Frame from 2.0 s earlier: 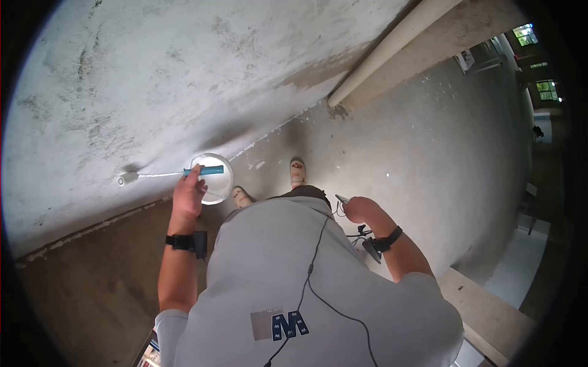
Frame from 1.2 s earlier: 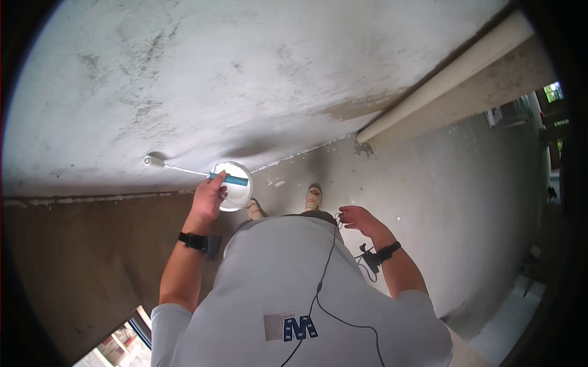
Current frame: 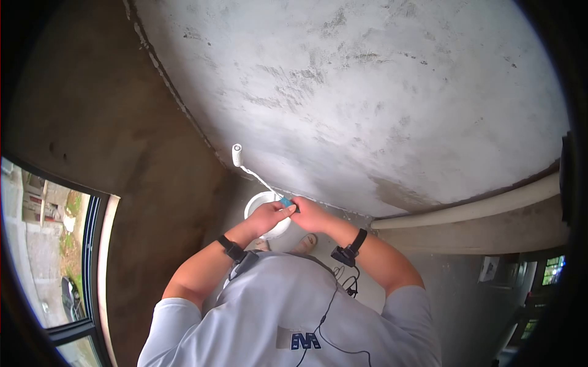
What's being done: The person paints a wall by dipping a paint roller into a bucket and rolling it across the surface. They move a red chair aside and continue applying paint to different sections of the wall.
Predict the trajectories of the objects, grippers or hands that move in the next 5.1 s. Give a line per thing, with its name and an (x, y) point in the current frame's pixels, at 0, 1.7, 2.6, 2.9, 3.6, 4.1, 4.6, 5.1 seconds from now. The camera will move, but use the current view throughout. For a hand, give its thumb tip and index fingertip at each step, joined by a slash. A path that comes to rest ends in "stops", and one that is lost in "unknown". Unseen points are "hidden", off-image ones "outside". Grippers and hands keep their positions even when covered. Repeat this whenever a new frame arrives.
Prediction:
small paint roller with teal handle: (260, 180) (460, 206) (421, 222) (425, 219) (383, 197) (338, 178) (341, 181) (398, 206)
white paint bucket: (266, 214) (231, 274) (240, 288) (250, 295) (255, 309) (252, 329) (237, 324) (237, 296)
left hand: (294, 208)/(289, 217) (208, 278)/(211, 275) (218, 293)/(223, 293) (230, 299)/(235, 301) (232, 317)/(240, 318) (234, 338)/(237, 335) (221, 332)/(225, 334) (219, 300)/(221, 298)
right hand: (291, 213)/(292, 202) (445, 226)/(441, 232) (420, 243)/(417, 248) (426, 240)/(425, 244) (393, 218)/(395, 222) (349, 199)/(355, 205) (351, 202)/(355, 206) (400, 227)/(402, 231)

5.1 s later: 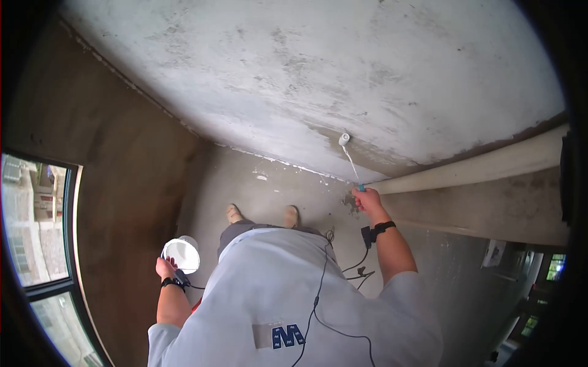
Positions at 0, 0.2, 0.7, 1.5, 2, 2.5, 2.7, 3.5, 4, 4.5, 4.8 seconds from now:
small paint roller with teal handle: (352, 163) (375, 174) (387, 185) (310, 142) (253, 119) (269, 130) (296, 141) (374, 181) (366, 175) (328, 156) (304, 144)
white paint bucket: (181, 255) (184, 243) (191, 246) (191, 285) (169, 275) (175, 274) (184, 273) (205, 262) (202, 252) (179, 248) (173, 246)
left hand: (163, 257)/(167, 256) (164, 244)/(168, 243) (172, 249)/(174, 250) (175, 289)/(177, 290) (158, 280)/(160, 282) (160, 276)/(163, 279) (169, 275)/(171, 278) (186, 264)/(189, 268) (178, 257)/(181, 260) (162, 252)/(164, 256) (157, 253)/(159, 257)
right hand: (356, 190)/(359, 195) (374, 199)/(376, 206) (378, 204)/(379, 214) (317, 169)/(323, 177) (258, 150)/(262, 154) (275, 162)/(279, 167) (302, 175)/(305, 179) (373, 209)/(372, 213) (361, 207)/(361, 212) (326, 184)/(329, 191) (304, 172)/(308, 179)

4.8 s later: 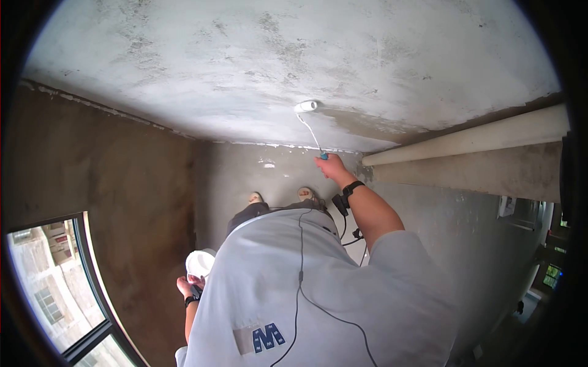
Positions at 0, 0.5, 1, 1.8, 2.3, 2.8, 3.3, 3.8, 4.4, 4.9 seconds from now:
small paint roller with teal handle: (311, 130) (311, 130) (378, 148) (360, 150) (340, 146) (354, 146) (385, 149) (358, 140) (260, 145) (170, 138)
white paint bucket: (200, 264) (209, 273) (229, 272) (229, 272) (213, 277) (209, 266) (225, 253) (225, 262) (226, 283) (213, 281)
left hand: (186, 276)/(189, 279) (192, 279)/(196, 281) (219, 279)/(221, 279) (224, 284)/(227, 279) (209, 283)/(208, 282) (203, 273)/(202, 274) (211, 256)/(211, 255) (207, 266)/(210, 266) (216, 290)/(220, 288) (204, 285)/(207, 283)
right hand: (316, 159)/(322, 166) (321, 159)/(327, 165) (383, 174)/(385, 179) (370, 172)/(373, 178) (343, 157)/(344, 157) (361, 162)/(362, 165) (397, 174)/(399, 180) (378, 168)/(379, 173) (276, 152)/(277, 155) (187, 159)/(190, 161)

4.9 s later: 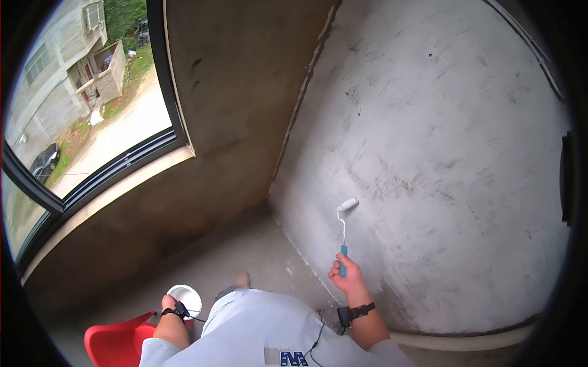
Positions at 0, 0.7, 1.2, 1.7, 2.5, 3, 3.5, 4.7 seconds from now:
small paint roller with teal handle: (345, 233) (373, 278) (394, 298) (376, 260) (337, 206) (345, 223) (344, 218) (378, 265)
white paint bucket: (185, 302) (200, 279) (212, 273) (197, 284) (197, 325) (235, 364) outside (212, 285)
left hand: (174, 296)/(177, 297) (187, 270)/(192, 269) (200, 260)/(203, 262) (188, 277)/(189, 278) (183, 323)/(191, 325) (219, 366)/(221, 364) outside (205, 279)/(207, 283)
right hand: (343, 256)/(341, 258) (361, 302)/(362, 303) (381, 319)/(378, 318) (368, 286)/(367, 288) (330, 225)/(332, 230) (341, 233)/(342, 241) (343, 223)/(343, 233) (379, 285)/(377, 290)

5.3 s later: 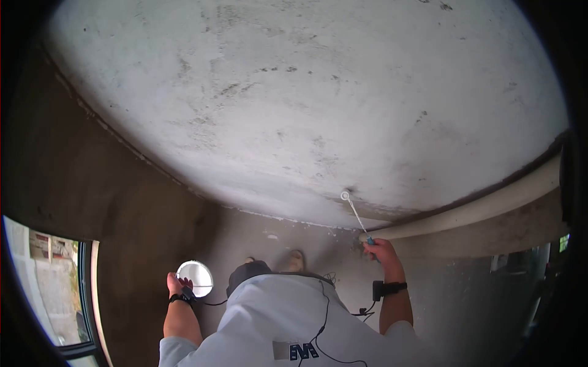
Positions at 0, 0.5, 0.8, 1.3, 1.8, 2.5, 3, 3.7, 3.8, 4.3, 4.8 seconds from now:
small paint roller with teal handle: (357, 218) (356, 224) (351, 224) (372, 231) (395, 196) (425, 174) (375, 208) (359, 221) (370, 217) (411, 215) (419, 208)
white paint bucket: (195, 279) (190, 271) (189, 256) (198, 235) (196, 242) (194, 251) (191, 250) (192, 249) (192, 249) (189, 257) (186, 265)
left hand: (175, 273)/(180, 277) (173, 263)/(180, 266) (192, 224)/(197, 228) (207, 211)/(212, 217) (220, 207)/(224, 213) (181, 235)/(189, 241) (174, 240)/(178, 247) (180, 234)/(184, 242) (180, 236)/(184, 242) (173, 244)/(177, 250) (171, 255)/(175, 259)
right hand: (368, 244)/(369, 248) (353, 252)/(351, 258) (339, 256)/(334, 263) (353, 263)/(355, 265) (374, 238)/(371, 237) (396, 208)/(394, 208) (359, 241)/(360, 243) (352, 259)/(349, 266) (359, 255)/(351, 259) (397, 231)/(388, 232) (404, 224)/(394, 225)

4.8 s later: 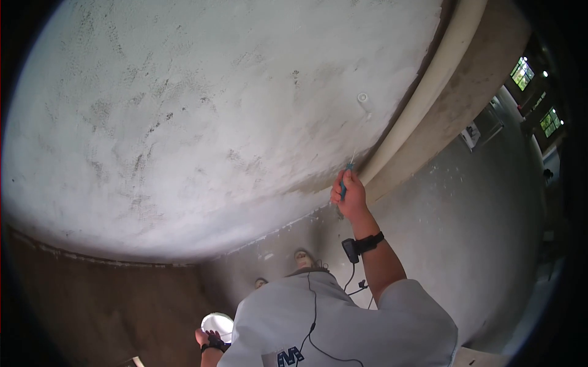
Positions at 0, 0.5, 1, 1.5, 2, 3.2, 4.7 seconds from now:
small paint roller with teal handle: (355, 149) (302, 201) (267, 220) (246, 220) (213, 196) (230, 227) (166, 238)
white paint bucket: (218, 328) (206, 327) (206, 330) (214, 338) (221, 349) (221, 344) (228, 354)
left hand: (199, 329)/(205, 329) (191, 326)/(196, 328) (192, 327)/(198, 328) (200, 337)/(205, 338) (208, 352)/(213, 351) (210, 346)/(216, 345) (216, 356)/(222, 355)
right hand: (352, 170)/(345, 177) (308, 229)/(305, 237) (287, 256)/(289, 265) (263, 256)/(270, 259) (233, 230)/(240, 228) (252, 262)/(259, 269) (196, 262)/(196, 264)

